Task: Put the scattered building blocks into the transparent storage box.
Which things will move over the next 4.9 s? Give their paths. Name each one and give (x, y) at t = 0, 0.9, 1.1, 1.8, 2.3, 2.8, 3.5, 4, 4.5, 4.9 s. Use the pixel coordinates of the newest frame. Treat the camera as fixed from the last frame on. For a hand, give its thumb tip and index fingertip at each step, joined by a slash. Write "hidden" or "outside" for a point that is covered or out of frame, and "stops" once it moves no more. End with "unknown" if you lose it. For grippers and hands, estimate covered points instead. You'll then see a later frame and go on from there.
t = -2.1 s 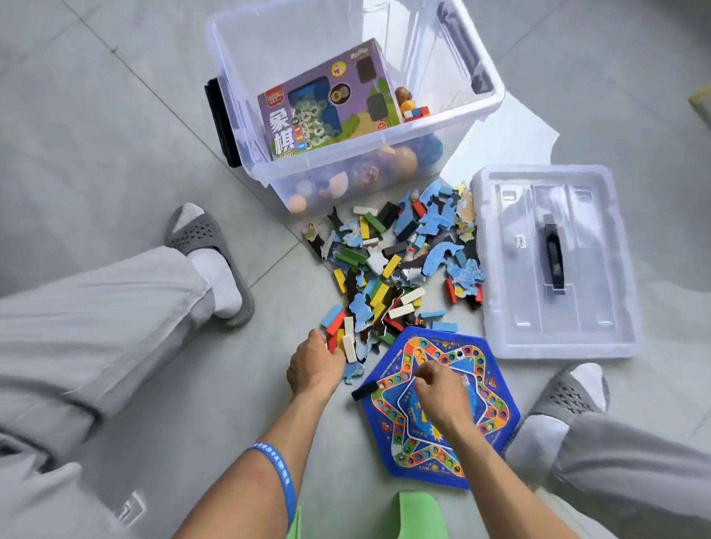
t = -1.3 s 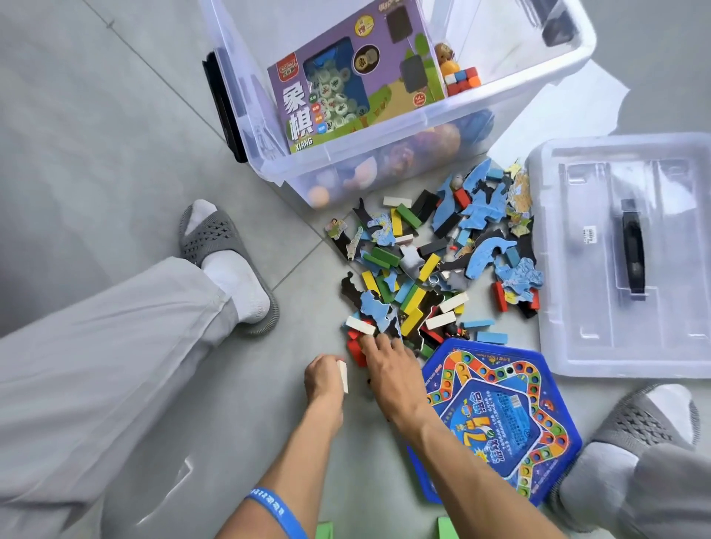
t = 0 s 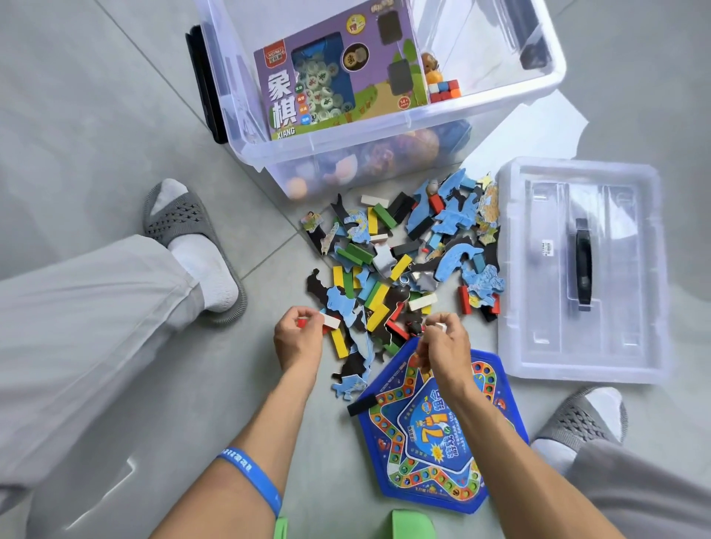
bunch of white and red blocks: (319, 322) (319, 328) (333, 315) (295, 189) (266, 90) stops
bunch of white and red blocks: (437, 329) (419, 327) (419, 313) (356, 178) (310, 79) stops
bunch of red, blue and yellow blocks: hidden hidden hidden (333, 327) (333, 319) (305, 328) (324, 327) (348, 312) (368, 299) (352, 292)
bunch of yellow, green and blue blocks: hidden hidden hidden hidden hidden (353, 363) (410, 355) (456, 348) (444, 334) (436, 324)
left hand: (315, 323)/(319, 317) (325, 314)/(338, 306) (333, 291)/(346, 292) (320, 326)/(324, 319) (338, 322)/(324, 307) (301, 312)/(306, 314) (351, 325)/(350, 326) (388, 310)/(382, 292) (390, 304)/(381, 285) (373, 286)/(366, 281)
right hand: (428, 335)/(425, 328) (422, 312)/(402, 303) (434, 286)/(407, 283) (410, 319)/(397, 320) (342, 351)/(346, 352) (353, 348)/(345, 345) (383, 344)/(392, 342) (456, 333)/(449, 331) (470, 324)/(455, 311) (449, 319)/(453, 322)

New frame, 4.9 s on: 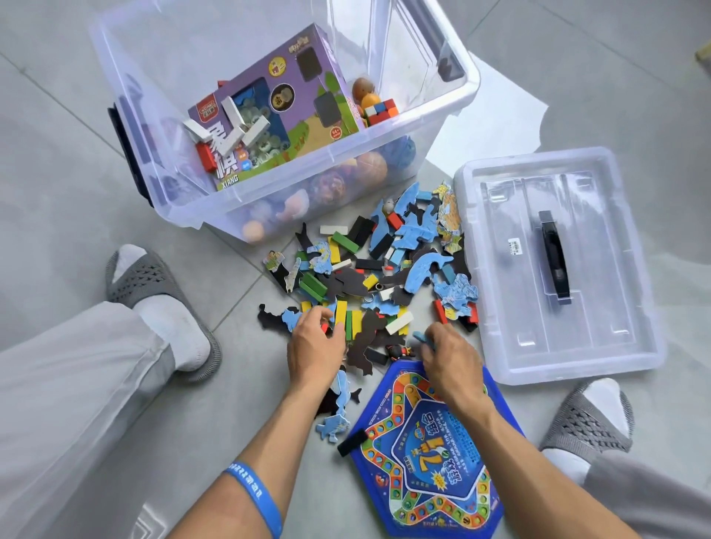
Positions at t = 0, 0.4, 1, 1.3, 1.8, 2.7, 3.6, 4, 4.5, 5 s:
bunch of red, blue and yellow blocks: (329, 323) (349, 317) (342, 332) (327, 328) (297, 271) (232, 152) stops
bunch of yellow, green and blue blocks: (423, 339) (439, 340) (432, 347) (418, 324) (365, 258) (239, 101) stops
bunch of green blocks: (312, 287) (312, 287) (312, 287) (312, 287) (312, 287) (312, 287) (301, 293) (319, 277) (302, 316) (316, 315)
bunch of red, white and blue blocks: hidden hidden hidden hidden hidden (435, 355) (411, 354) (429, 330) (418, 321) (438, 311)
left hand: (342, 317)/(334, 313) (349, 327)/(347, 304) (338, 329)/(346, 320) (323, 323)/(326, 307) (96, 118)/(180, 146) (326, 322)/(327, 307) (306, 301)/(306, 285) (321, 286)/(321, 267) (306, 304)/(315, 296) (345, 329)/(338, 325)
right hand: (426, 337)/(430, 340) (436, 325)/(423, 308) (422, 329)/(420, 320) (397, 315)/(398, 310) (389, 131)/(355, 150) (423, 351)/(439, 347) (403, 355)/(403, 348) (424, 331)/(419, 317) (404, 315)/(398, 309) (433, 309)/(439, 310)

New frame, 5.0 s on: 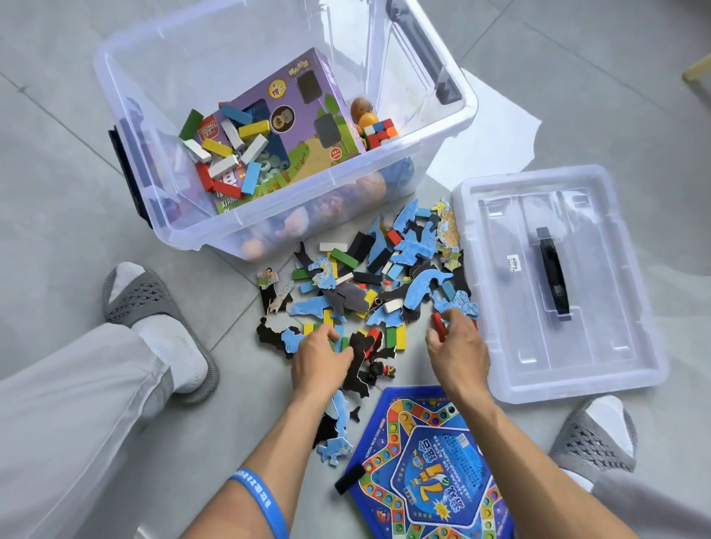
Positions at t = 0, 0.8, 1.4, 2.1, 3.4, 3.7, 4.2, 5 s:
bunch of green blocks: (315, 336) (343, 338) (302, 269) (249, 179) stops
bunch of red, white and blue blocks: (439, 327) (423, 315) (360, 241) (264, 126) (264, 126) (264, 126) (264, 126) hidden
bunch of yellow and green blocks: hidden hidden hidden (325, 330) (321, 319) (336, 328) (332, 328) (273, 237)
bunch of green, yellow and red blocks: hidden hidden hidden (394, 334) (406, 337) (408, 329) (395, 322) (322, 200)
left hand: (346, 348)/(338, 343) (342, 326)/(347, 308) (220, 244)/(252, 246) (331, 340)/(314, 314) (320, 318)/(328, 313) (331, 329)/(348, 315) (320, 308)/(339, 309) (237, 283)/(261, 280)
right hand: (434, 327)/(441, 328) (438, 302)/(408, 293) (378, 234)/(358, 233) (401, 350)/(395, 353) (404, 346)/(399, 332) (386, 332)/(388, 327) (385, 326)/(389, 326) (438, 330)/(434, 330)

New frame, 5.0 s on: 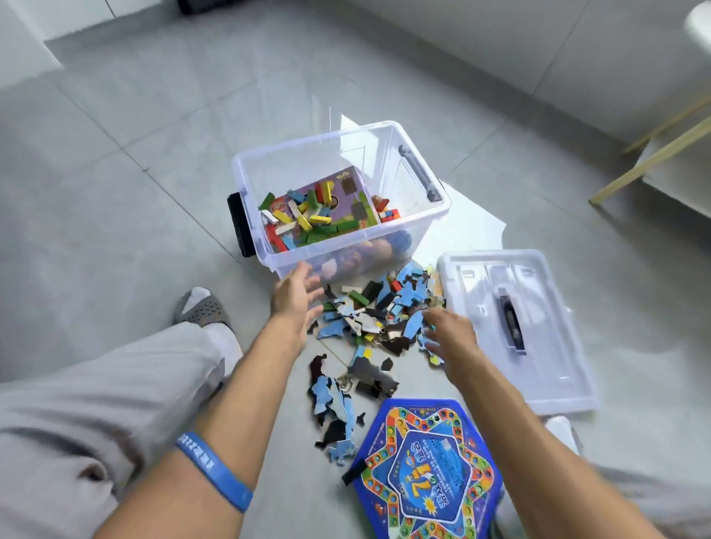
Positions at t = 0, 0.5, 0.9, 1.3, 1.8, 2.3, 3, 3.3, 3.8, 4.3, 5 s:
bunch of yellow and green blocks: (307, 279) (282, 214) stops
bunch of green, yellow and red blocks: (347, 254) (316, 186) stops
bunch of yellow and blue blocks: hidden (363, 351) (363, 351) (363, 351) (369, 352) (350, 337) (371, 330) (380, 326) (365, 330) (360, 329) (356, 324)
bunch of white and blue blocks: hidden hidden hidden hidden hidden hidden hidden (394, 340) (415, 321) (396, 321) (391, 300)
blue and black animal puzzle pieces: (339, 433) (340, 434) (343, 412) (359, 405) stops
left hand: (313, 278)/(320, 284) (345, 454)/(316, 438) (339, 423)/(328, 413) (356, 358)/(359, 348) (375, 358)/(363, 344) (348, 337)/(354, 326) (372, 338)/(367, 324) (382, 329)/(375, 326) (369, 323)/(369, 317) (363, 323)/(363, 316) (357, 316)/(359, 310)
right hand: (427, 326)/(424, 328) (393, 429)/(386, 427) (385, 431)/(378, 430) (380, 387)/(372, 367) (409, 380)/(407, 376) (403, 334)/(395, 323) (411, 336)/(404, 331) (401, 342)/(402, 343) (403, 307)/(404, 310) (394, 315)/(401, 314) (389, 293)/(398, 304)

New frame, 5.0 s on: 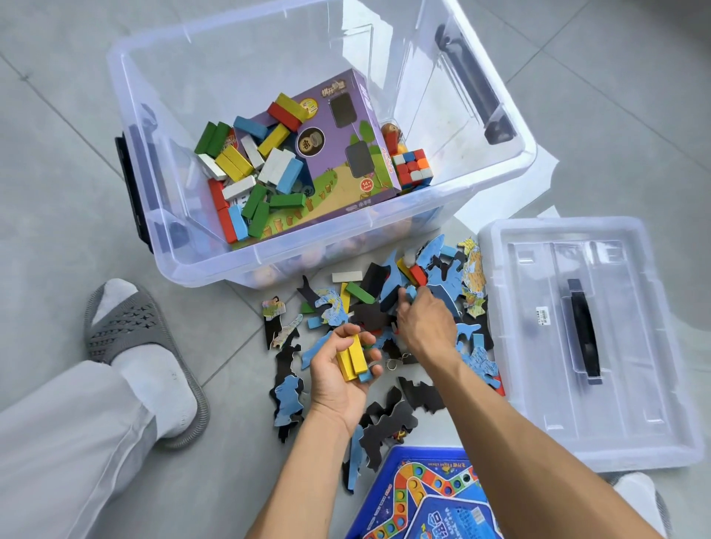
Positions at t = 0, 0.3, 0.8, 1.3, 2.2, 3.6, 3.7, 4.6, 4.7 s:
bunch of yellow and blue blocks: (354, 360) (356, 370) (351, 371) (299, 273) (239, 160) stops
bunch of white and blue blocks: (408, 295) (409, 303) (408, 335) (364, 258) (312, 168) stops
bunch of white and green blocks: (352, 283) (352, 283) (352, 283) (352, 283) hidden (357, 332) (356, 328) (349, 330) (351, 325)
bunch of yellow, blue and red blocks: hidden hidden hidden hidden hidden (398, 275) (395, 271) (399, 294) (411, 308)
left hand: (356, 344)/(359, 333) (357, 351)/(360, 341) (346, 328)/(355, 325) (242, 298)/(270, 296) (345, 302)/(356, 292) (358, 302)/(374, 308) (359, 299)/(373, 304) (342, 303)/(362, 305) (344, 299)/(364, 298)
right hand: (407, 291)/(418, 304) (411, 308)/(421, 310) (403, 334)/(388, 365) (426, 279)/(410, 292) (435, 354)/(421, 351) (414, 279)/(412, 279) (405, 266)/(412, 273) (396, 280)/(393, 287) (415, 294)/(391, 290)

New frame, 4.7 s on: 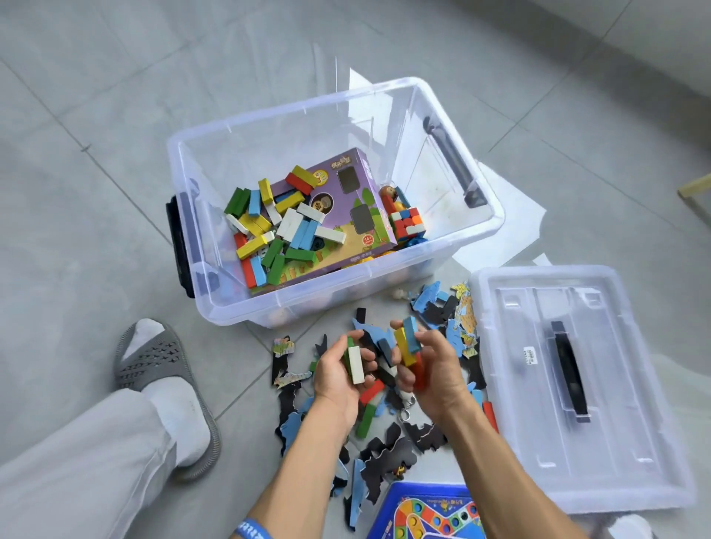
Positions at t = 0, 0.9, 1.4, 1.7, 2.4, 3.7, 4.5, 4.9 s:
bunch of white and green blocks: (354, 362) (372, 447) (354, 444) (335, 451) (343, 213) (317, 168) stops
bunch of yellow, blue and red blocks: (410, 347) (359, 434) (339, 453) (325, 464) (335, 228) (281, 216) stops
blue and black animal puzzle pieces: (357, 492) (357, 492) (357, 492) (357, 492) (357, 492) (357, 492) (354, 460) (334, 417)
curved blue dolphin puzzle piece: hidden hidden (465, 413) (461, 411) (452, 423) (452, 423) (449, 399) (453, 402)
left hand: (349, 337)/(366, 337) (366, 468)/(392, 483) (368, 433)/(374, 441) (353, 436)/(351, 442) (300, 210)/(356, 224) (338, 447)/(336, 442) (364, 470)/(347, 456) (340, 410)/(354, 422)
right hand: (411, 333)/(390, 329) (502, 504)/(476, 494) (492, 448)/(481, 398) (491, 433)/(488, 413) (390, 252)/(372, 268) (408, 474)/(405, 475) (433, 406)/(457, 402) (448, 419)/(462, 395)

